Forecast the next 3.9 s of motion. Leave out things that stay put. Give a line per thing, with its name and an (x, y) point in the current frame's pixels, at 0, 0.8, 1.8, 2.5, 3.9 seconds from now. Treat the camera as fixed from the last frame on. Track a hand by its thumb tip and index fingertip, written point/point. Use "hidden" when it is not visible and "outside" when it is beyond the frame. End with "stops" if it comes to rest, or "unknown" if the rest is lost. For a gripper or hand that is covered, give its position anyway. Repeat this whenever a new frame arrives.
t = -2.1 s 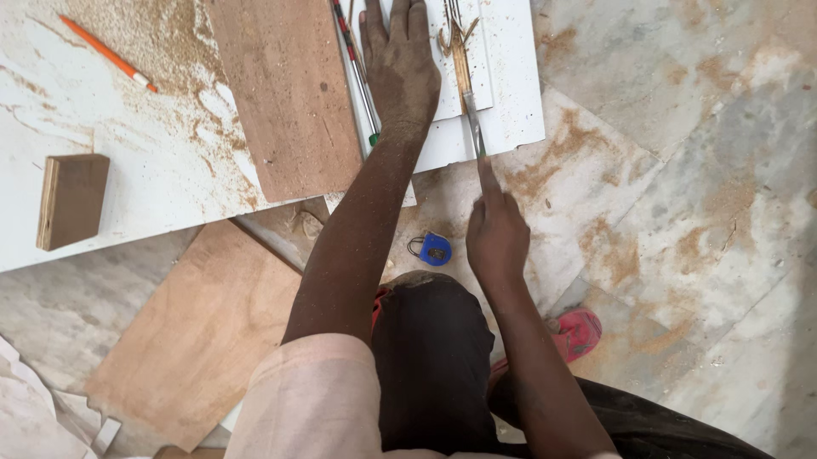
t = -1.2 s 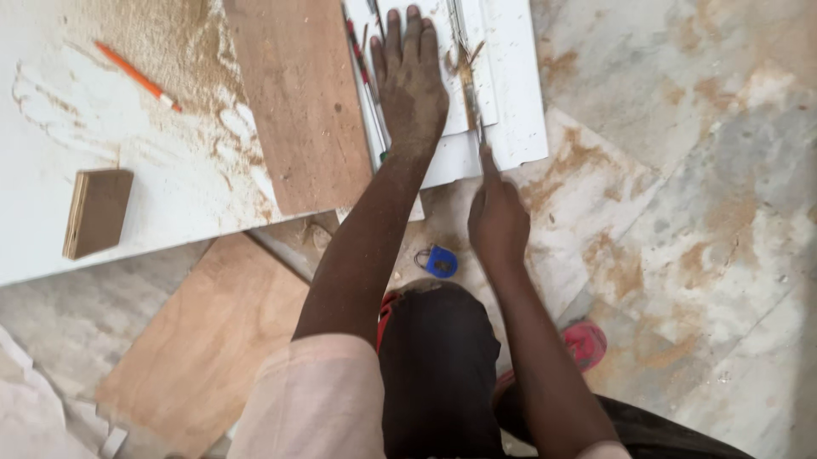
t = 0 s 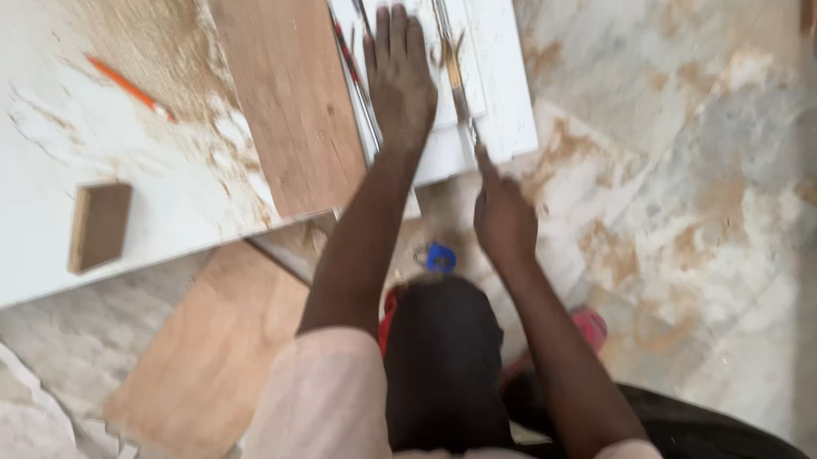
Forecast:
green-handled chisel: (481, 150) (475, 139) (471, 140) (467, 137) (501, 171)
left hand: (403, 58)/(409, 15) (407, 80)/(413, 38) (407, 65)/(410, 21) (400, 69)/(406, 28) (472, 152)/(412, 75)
right hand: (485, 188)/(479, 144) (480, 190)/(477, 144) (476, 168)/(469, 120) (470, 178)/(467, 135) (521, 202)/(502, 169)

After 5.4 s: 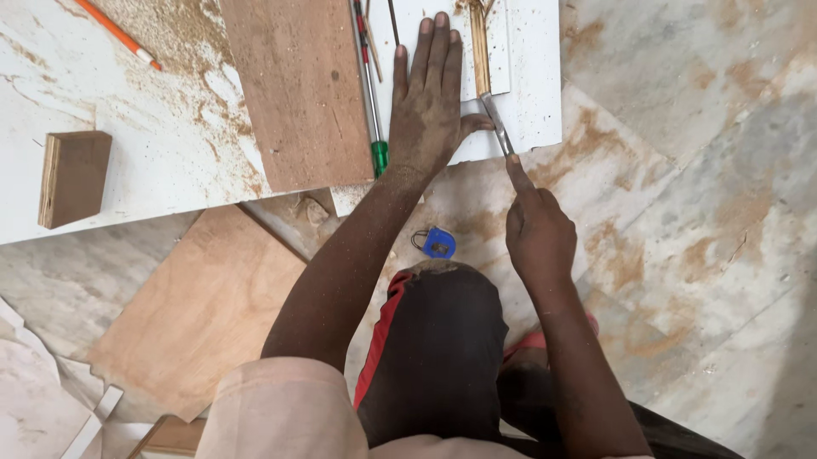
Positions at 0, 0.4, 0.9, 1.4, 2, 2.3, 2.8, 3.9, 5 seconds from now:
green-handled chisel: (512, 159) (497, 128) (509, 170) (525, 168) (536, 161) (537, 161) (536, 158) (510, 177) (516, 172)
left hand: (490, 132)/(449, 41) (486, 114)/(449, 46) (491, 123)/(458, 50) (505, 155)/(460, 53) (502, 137)/(461, 55) (502, 135)/(460, 55) (501, 135)/(461, 55) (491, 132)/(461, 57) (495, 139)/(462, 70)
right hand: (516, 210)/(512, 163) (500, 173)/(498, 125) (510, 212)/(510, 167) (534, 210)/(527, 168) (554, 202)/(540, 164) (556, 201)/(541, 164) (558, 199)/(541, 162) (508, 214)/(513, 168) (517, 213)/(518, 168)

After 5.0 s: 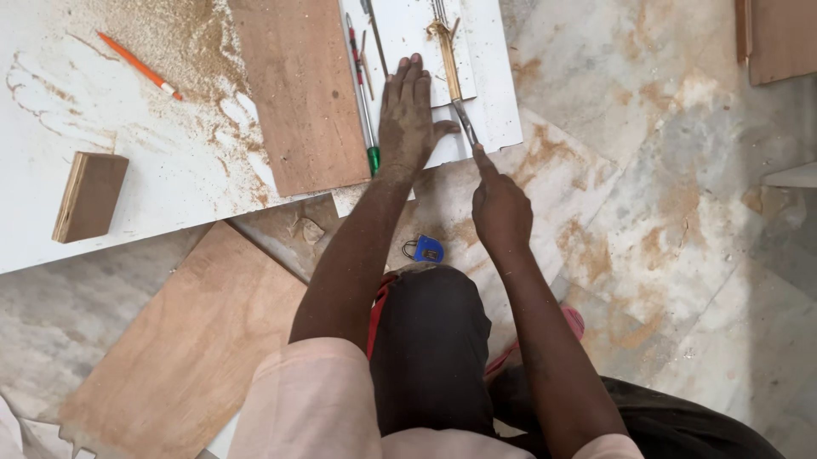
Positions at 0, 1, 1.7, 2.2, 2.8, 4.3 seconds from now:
green-handled chisel: (477, 149) (478, 134) (466, 83) (516, 39) (590, 139) (571, 89)
left hand: (457, 128)/(423, 71) (440, 90)/(421, 59) (434, 88)/(423, 57) (431, 91)/(429, 56) (446, 64)/(417, 9) (421, 4)/outside
right hand: (483, 186)/(479, 146) (479, 170)/(477, 131) (469, 135)/(467, 91) (513, 64)/(516, 24) (596, 148)/(593, 146) outside

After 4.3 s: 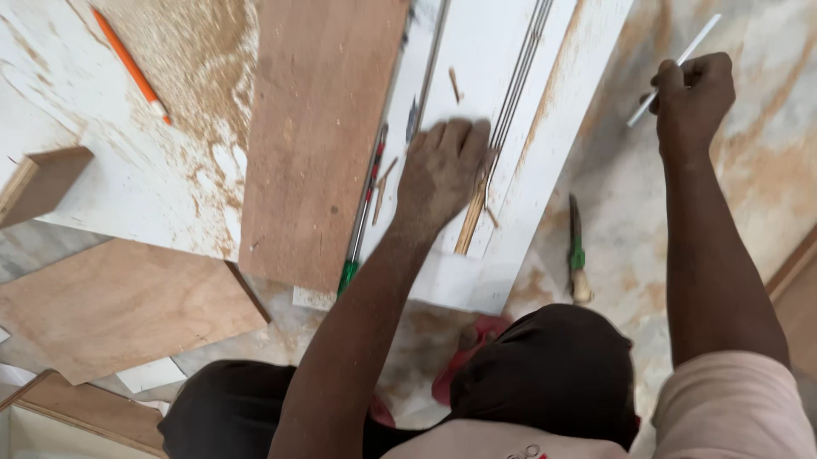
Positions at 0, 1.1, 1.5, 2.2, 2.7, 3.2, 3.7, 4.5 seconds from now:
short aluminium channel piece: (674, 70) (476, 292) (472, 289) (470, 281) (465, 281) (470, 276) (476, 262) (478, 264)
left hand: (494, 152)/(483, 126) (491, 248)/(526, 179) (488, 244)/(527, 175) (483, 239)/(526, 168) (482, 228)/(528, 144) (495, 216)/(482, 134) (502, 203)/(489, 111) (500, 235)/(485, 138)
right hand: (665, 72)/(681, 75) (481, 271)/(482, 286) (483, 267)/(489, 285) (481, 256)/(487, 278) (479, 251)/(484, 271) (470, 280)/(472, 303) (476, 264)/(486, 282) (476, 267)/(474, 293)

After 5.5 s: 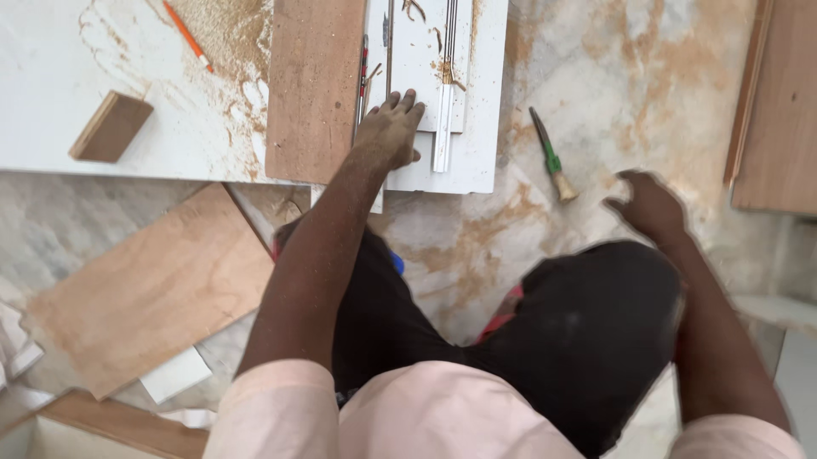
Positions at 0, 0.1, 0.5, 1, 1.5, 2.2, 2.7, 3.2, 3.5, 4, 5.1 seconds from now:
green-handled chisel: (551, 157) (551, 157) (529, 164) (534, 162) (532, 159) (535, 155) (536, 146) (540, 141) (541, 139) (542, 145) (541, 136)
short aluminium channel piece: (443, 128) (443, 128) (426, 142) (430, 149) (422, 140) (422, 140) (428, 88) (428, 65) (431, 57) (428, 75) outside
left hand: (417, 154)/(420, 103) (419, 159)/(411, 110) (428, 180)/(403, 180) (416, 164)/(406, 178) (419, 67)/(414, 30) (394, 58)/(378, 35) (443, 122)/(407, 100) (437, 108)/(410, 102) (425, 86)/(420, 98) (424, 104)/(419, 113) (333, 85)/(304, 64)
right hand: (603, 202)/(619, 172) (580, 206)/(593, 171) (534, 186)/(537, 161) (525, 188)/(544, 162) (519, 181)/(541, 151) (522, 176)/(545, 146) (523, 162)/(546, 150) (529, 151)/(552, 147) (531, 148)/(552, 147) (535, 150)/(554, 151) (536, 153)/(552, 147)

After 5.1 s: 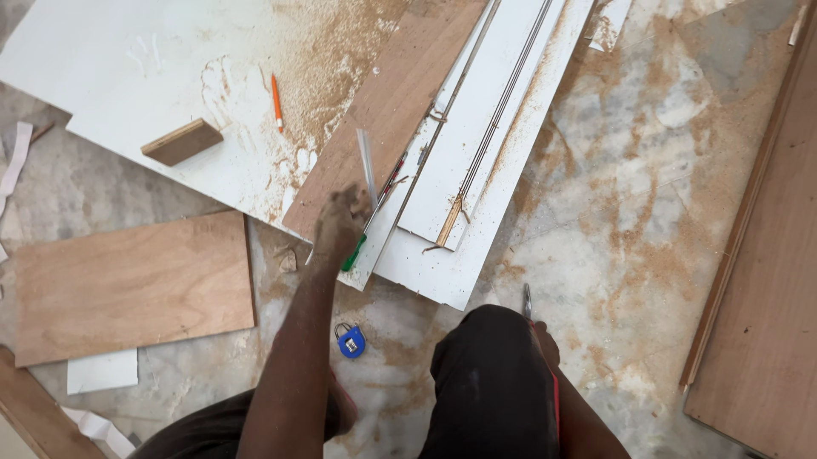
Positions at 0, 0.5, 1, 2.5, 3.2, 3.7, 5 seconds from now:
green-handled chisel: (527, 316) (529, 315) (533, 312) (517, 288) (517, 288) hidden hidden
short aluminium channel piece: (366, 166) (360, 99) stops
long brown plywood strip: (396, 89) (408, 66) (383, 21) (341, 73) (337, 67) (350, 45) (293, 94)
green-handled screwdriver: (366, 229) (366, 229) (366, 229) (366, 229) (366, 229) hidden (296, 117)
left hand: (369, 211)/(354, 189) (371, 225)/(364, 192) (340, 186)/(314, 160) (288, 259)/(251, 200) (295, 272)/(255, 219) (326, 217)/(285, 167) (329, 171)/(332, 169)
right hand: (519, 330)/(535, 330) (524, 328)/(535, 328) (526, 325)/(538, 324) (347, 178)/(370, 147) (344, 184)/(372, 138) (366, 129)/(389, 88) (470, 225)/(476, 179)

